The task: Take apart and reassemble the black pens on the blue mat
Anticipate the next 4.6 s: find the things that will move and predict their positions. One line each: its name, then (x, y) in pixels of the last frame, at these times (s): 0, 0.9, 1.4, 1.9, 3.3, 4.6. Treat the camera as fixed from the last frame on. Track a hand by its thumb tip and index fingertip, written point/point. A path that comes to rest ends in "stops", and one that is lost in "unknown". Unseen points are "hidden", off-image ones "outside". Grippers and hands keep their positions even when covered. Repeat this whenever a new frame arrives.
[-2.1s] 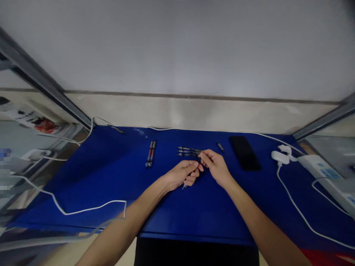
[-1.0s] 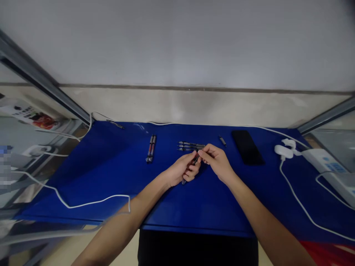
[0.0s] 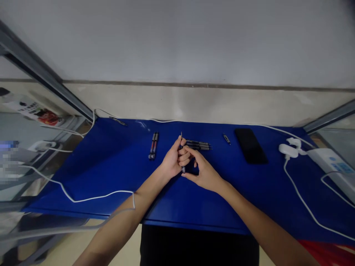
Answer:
black retractable pen: (183, 155) (181, 155) (188, 144) (190, 144) (198, 159) (199, 154)
black pen top section: (226, 138) (226, 138) (227, 138) (215, 142) (205, 160) hidden
left hand: (182, 135)/(182, 145) (182, 136)/(181, 145) (195, 144)/(195, 150) (194, 147)/(195, 149) (205, 164)/(203, 160) (204, 160)/(200, 159)
right hand: (184, 174)/(185, 147) (184, 178)/(185, 148) (225, 139)/(227, 136) (215, 143)/(214, 140) (204, 149)/(207, 159) (202, 149)/(206, 162)

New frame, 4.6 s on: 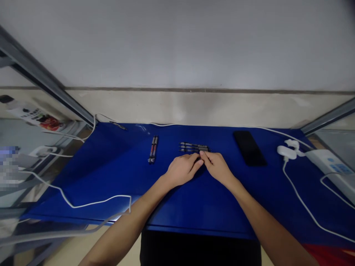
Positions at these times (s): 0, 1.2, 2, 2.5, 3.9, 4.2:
black retractable pen: (198, 157) (177, 153) (176, 154) (195, 146) (210, 160) (210, 161)
left hand: (203, 163)/(199, 161) (179, 138)/(183, 143) (175, 135)/(178, 142) (189, 145)/(185, 147) (196, 149)/(208, 167) (196, 150)/(208, 167)
right hand: (201, 152)/(204, 164) (203, 152)/(208, 149) (197, 158)/(198, 157) (213, 143)/(210, 141) (225, 141)/(223, 152) (225, 141)/(223, 153)

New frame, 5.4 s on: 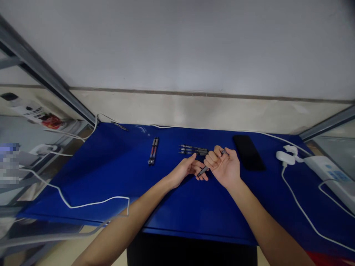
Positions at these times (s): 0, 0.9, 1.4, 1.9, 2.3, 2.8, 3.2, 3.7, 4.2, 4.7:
black retractable pen: (210, 164) (211, 164) (210, 164) (210, 164) (209, 164) (209, 163) (211, 154) (181, 149) (160, 150) (158, 142)
left hand: (196, 152)/(209, 171) (196, 152)/(208, 170) (197, 153)/(208, 170) (197, 153)/(207, 170) (197, 153)/(208, 170) (200, 155)/(208, 172) (202, 162)/(203, 161) (176, 138)/(181, 137) (165, 138)/(162, 140) (160, 140)/(157, 139)
right hand: (224, 147)/(224, 157) (225, 147)/(224, 156) (226, 145)/(222, 153) (225, 146)/(223, 155) (225, 146)/(223, 156) (226, 144)/(222, 154) (227, 141)/(218, 146) (192, 165)/(189, 173) (193, 164)/(190, 169) (193, 165)/(190, 172)

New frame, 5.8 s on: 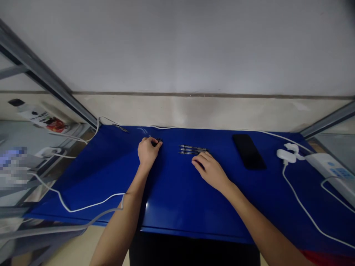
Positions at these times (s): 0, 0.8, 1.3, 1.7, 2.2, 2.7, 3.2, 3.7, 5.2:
black retractable pen: (159, 144) (160, 142) (156, 152) stops
black retractable pen: (192, 153) (193, 158) (195, 158) (194, 158) (194, 158) (194, 155) (193, 154) (195, 156) (183, 147)
black pen top section: hidden hidden hidden hidden hidden hidden (203, 154) (204, 156) (218, 148)
left hand: (161, 142)/(157, 143) (166, 138)/(162, 134) (194, 160)/(194, 159) (193, 158)/(193, 155) (193, 157)/(191, 158) (192, 155)/(191, 157) (192, 155)/(190, 157) (193, 156)/(192, 158) (183, 145)/(179, 155)
right hand: (195, 162)/(191, 162) (201, 159)/(198, 158) (199, 160)/(196, 158) (200, 158)/(195, 158) (198, 160)/(195, 159) (200, 156)/(196, 155) (197, 160)/(200, 144) (201, 156)/(199, 142) (215, 147)/(215, 144)

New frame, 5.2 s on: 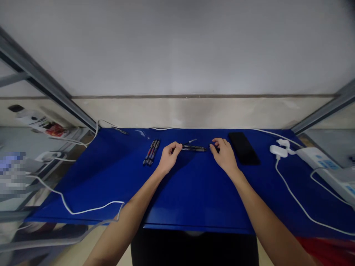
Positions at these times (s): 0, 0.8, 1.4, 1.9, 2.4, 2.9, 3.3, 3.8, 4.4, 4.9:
right hand: (212, 145)/(212, 142) (202, 148)/(201, 152) (202, 150)/(201, 152) (202, 150)/(201, 151) (202, 150)/(201, 152) (203, 148)/(203, 151) (202, 148)/(202, 154) (203, 148)/(202, 152) (203, 148)/(202, 151) (203, 147)/(203, 154)

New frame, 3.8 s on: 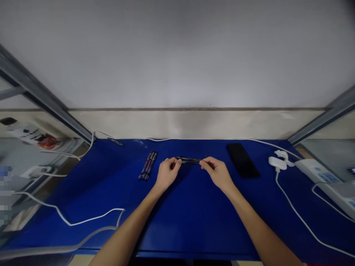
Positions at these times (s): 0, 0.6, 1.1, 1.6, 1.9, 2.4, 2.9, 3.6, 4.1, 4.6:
black retractable pen: (182, 160) (182, 160) (182, 161) (186, 165) (185, 162) (185, 162) (186, 164) (191, 169) stops
black pen top section: hidden hidden hidden hidden (207, 160) (205, 158) (199, 162) (197, 170) (197, 170) hidden
left hand: (180, 160)/(177, 169) (180, 159)/(174, 169) (181, 160)/(178, 169) (188, 167)/(184, 170) (184, 163)/(181, 167) (183, 162)/(180, 167) (188, 167)/(186, 167) (190, 170)/(191, 169) stops
right hand: (201, 162)/(200, 166) (201, 162)/(200, 165) (201, 161)/(201, 168) (197, 165)/(195, 163) (207, 164)/(211, 162) (209, 158)/(207, 155) (201, 163)/(199, 160) (195, 169)/(197, 174) stops

